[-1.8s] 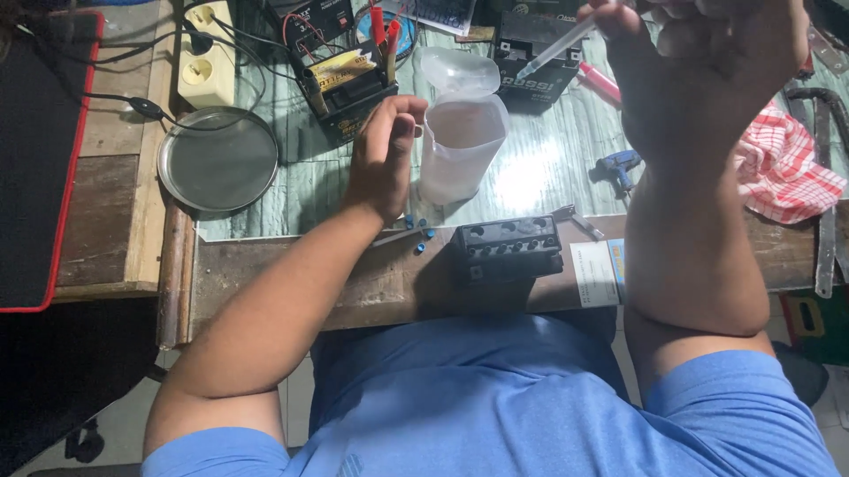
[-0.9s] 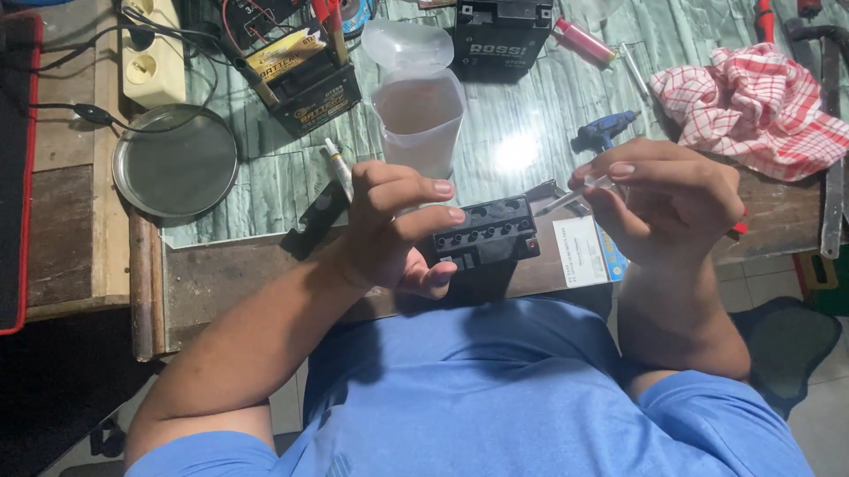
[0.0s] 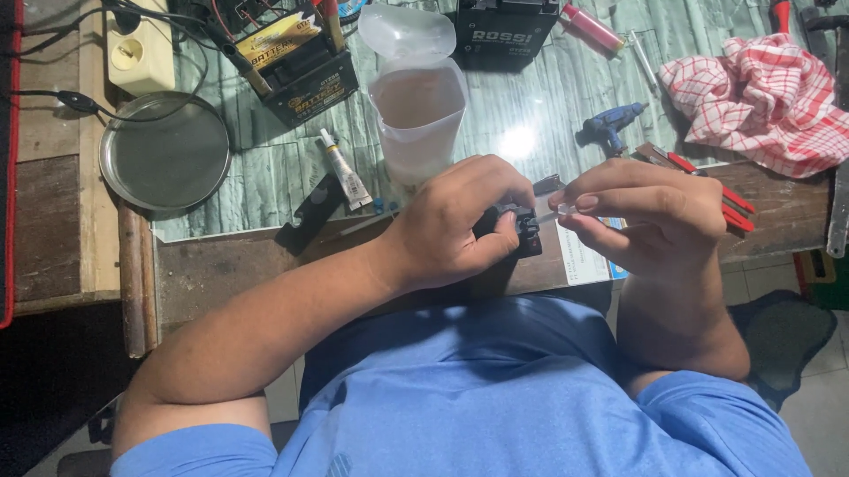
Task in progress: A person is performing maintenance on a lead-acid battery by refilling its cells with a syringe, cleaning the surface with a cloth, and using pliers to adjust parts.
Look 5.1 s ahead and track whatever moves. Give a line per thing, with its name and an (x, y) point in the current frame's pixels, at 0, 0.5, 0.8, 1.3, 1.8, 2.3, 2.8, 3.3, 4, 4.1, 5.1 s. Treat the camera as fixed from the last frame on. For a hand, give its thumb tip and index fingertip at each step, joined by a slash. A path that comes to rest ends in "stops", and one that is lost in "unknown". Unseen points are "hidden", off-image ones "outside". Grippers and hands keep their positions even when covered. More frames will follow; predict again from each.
thin syringe with pale needle hub: (541, 217) (539, 213) (574, 198) (695, 128) (573, 134) (547, 146) stops
thin syringe with brown needle hub: (367, 223) (367, 223) (367, 223) (367, 223) (367, 223) (368, 221) (354, 223) (447, 302) (536, 238) (566, 217) (580, 203)
left hand: (510, 213)/(525, 209) (519, 210)/(532, 203) (488, 206)/(507, 183) (417, 256)/(416, 237) (337, 198)/(339, 217) (365, 239)/(358, 215) (335, 240)/(334, 237) (417, 299)/(417, 298) (403, 283)/(383, 288) (404, 286)/(402, 277) (418, 251)/(440, 262)
right hand: (557, 217)/(589, 206) (553, 209)/(582, 196) (589, 193)/(636, 166) (737, 109)/(789, 99) (597, 138)/(610, 121) (568, 164)/(580, 147) (573, 164)/(581, 146) (498, 280)/(504, 271) (565, 248)/(584, 241) (597, 210)/(620, 220) (592, 208)/(643, 197)

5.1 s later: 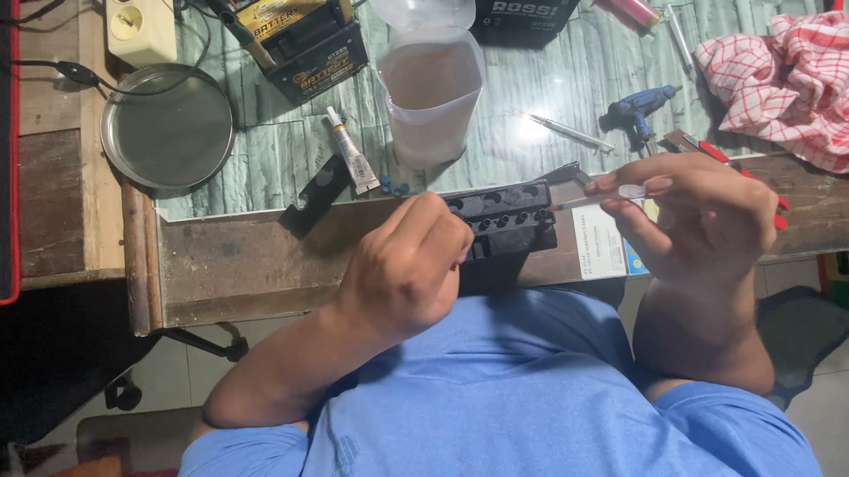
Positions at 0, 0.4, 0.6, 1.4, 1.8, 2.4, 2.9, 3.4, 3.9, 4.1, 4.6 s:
thin syringe with brown needle hub: (604, 197) (540, 206) (552, 207) (564, 200) (573, 199) (579, 196) (577, 196) (568, 208) (569, 197) (567, 200) (575, 196)
left hand: (426, 242)/(449, 256) (497, 217)/(534, 199) (535, 212)/(561, 188) (566, 216)/(572, 207) (571, 218)/(560, 211) (566, 217)/(564, 206) (564, 216)/(562, 205) (558, 212)/(558, 215) (559, 214)/(559, 211) (558, 216)/(568, 207) (559, 213)/(567, 206)
right hand: (616, 203)/(675, 193) (558, 215)/(593, 193) (569, 201)/(587, 193) (594, 212)/(595, 198) (598, 188)/(591, 186) (635, 173)/(663, 154) (630, 158)/(630, 160) (595, 209)/(595, 212) (602, 186)/(602, 202) (586, 198)/(593, 192) (613, 184)/(641, 166)

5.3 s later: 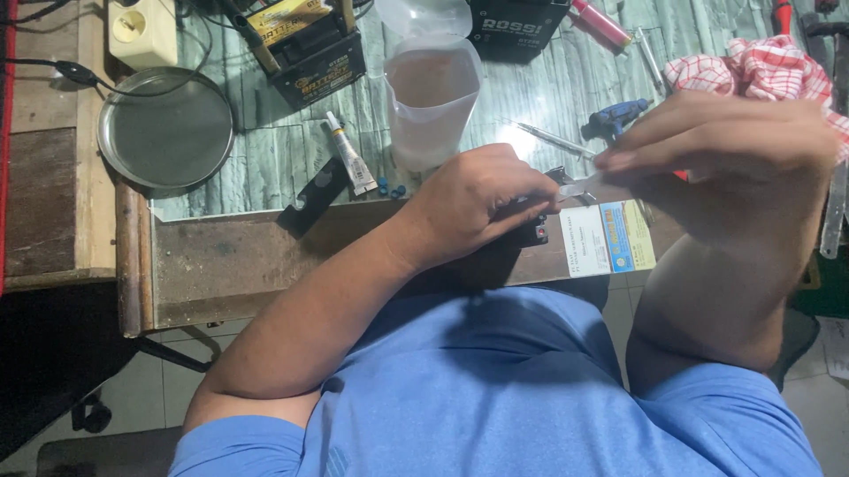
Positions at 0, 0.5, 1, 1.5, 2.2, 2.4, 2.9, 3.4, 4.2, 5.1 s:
thin syringe with brown needle hub: (565, 192) (560, 193) (547, 190) (657, 157) (544, 156) (515, 154) (515, 167) (412, 206) (363, 210) (355, 211)
thin syringe with white plunger: (650, 60) (650, 60) (650, 60) (650, 60) (650, 60) (650, 60) (650, 60) (650, 60) (684, 26) (505, 275)
left hand: (552, 210)/(555, 205) (548, 208)/(558, 198) (549, 201)/(548, 183) (507, 185)/(503, 194) (532, 197)/(533, 186) (516, 182)/(517, 184) (530, 175)/(513, 195) (408, 219)/(403, 238) (369, 227)/(351, 235) (499, 297)/(500, 259)
right hand: (605, 177)/(618, 169) (576, 198)/(580, 188) (562, 209)/(582, 187) (708, 157)/(752, 129) (602, 187)/(621, 176) (546, 197)/(577, 199) (517, 224)/(537, 221) (735, 59)/(759, 12) (684, 38)/(689, 28) (510, 285)/(534, 269)

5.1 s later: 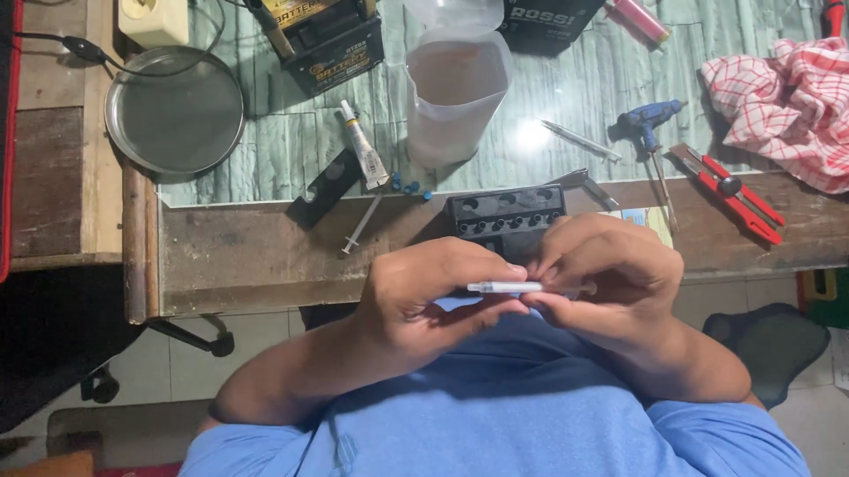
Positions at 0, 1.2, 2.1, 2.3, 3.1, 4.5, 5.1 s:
thin syringe with white plunger: (520, 288) (529, 278) (514, 279) (511, 281) (509, 290) (518, 289) (557, 221)
left hand: (516, 317)/(519, 277) (484, 295)/(487, 273) (465, 298)/(459, 273) (459, 299)/(454, 276) (467, 301)/(463, 282) (480, 307)/(479, 284) (485, 239)/(489, 215)
right hand: (526, 300)/(552, 286) (564, 281)/(587, 274) (617, 276)/(640, 268) (615, 292)/(631, 271) (607, 299)/(614, 296) (586, 297)/(591, 289) (613, 212)/(637, 203)

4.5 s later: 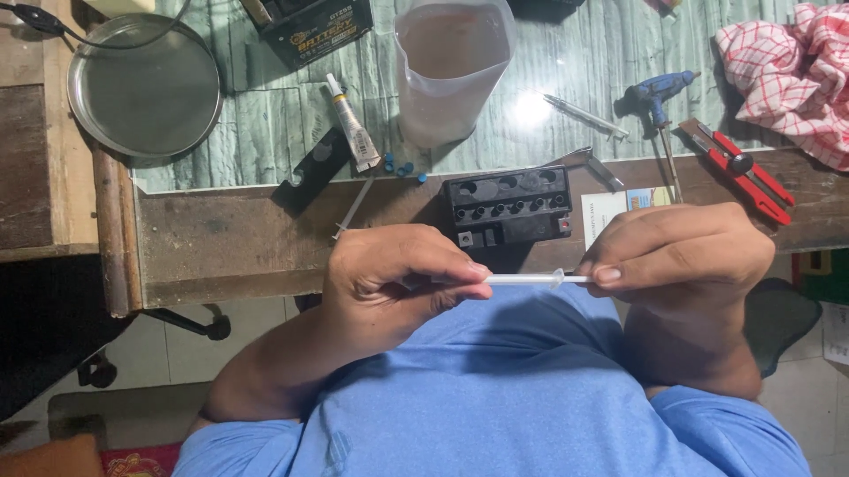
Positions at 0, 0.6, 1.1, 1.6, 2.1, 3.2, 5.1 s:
thin syringe with white plunger: (521, 278) (565, 206) outside outside outside outside hidden
left hand: (481, 302)/(480, 277) (488, 231)/(492, 204) outside outside outside outside unknown
right hand: (595, 288)/(600, 279) (629, 197)/(656, 187) unknown

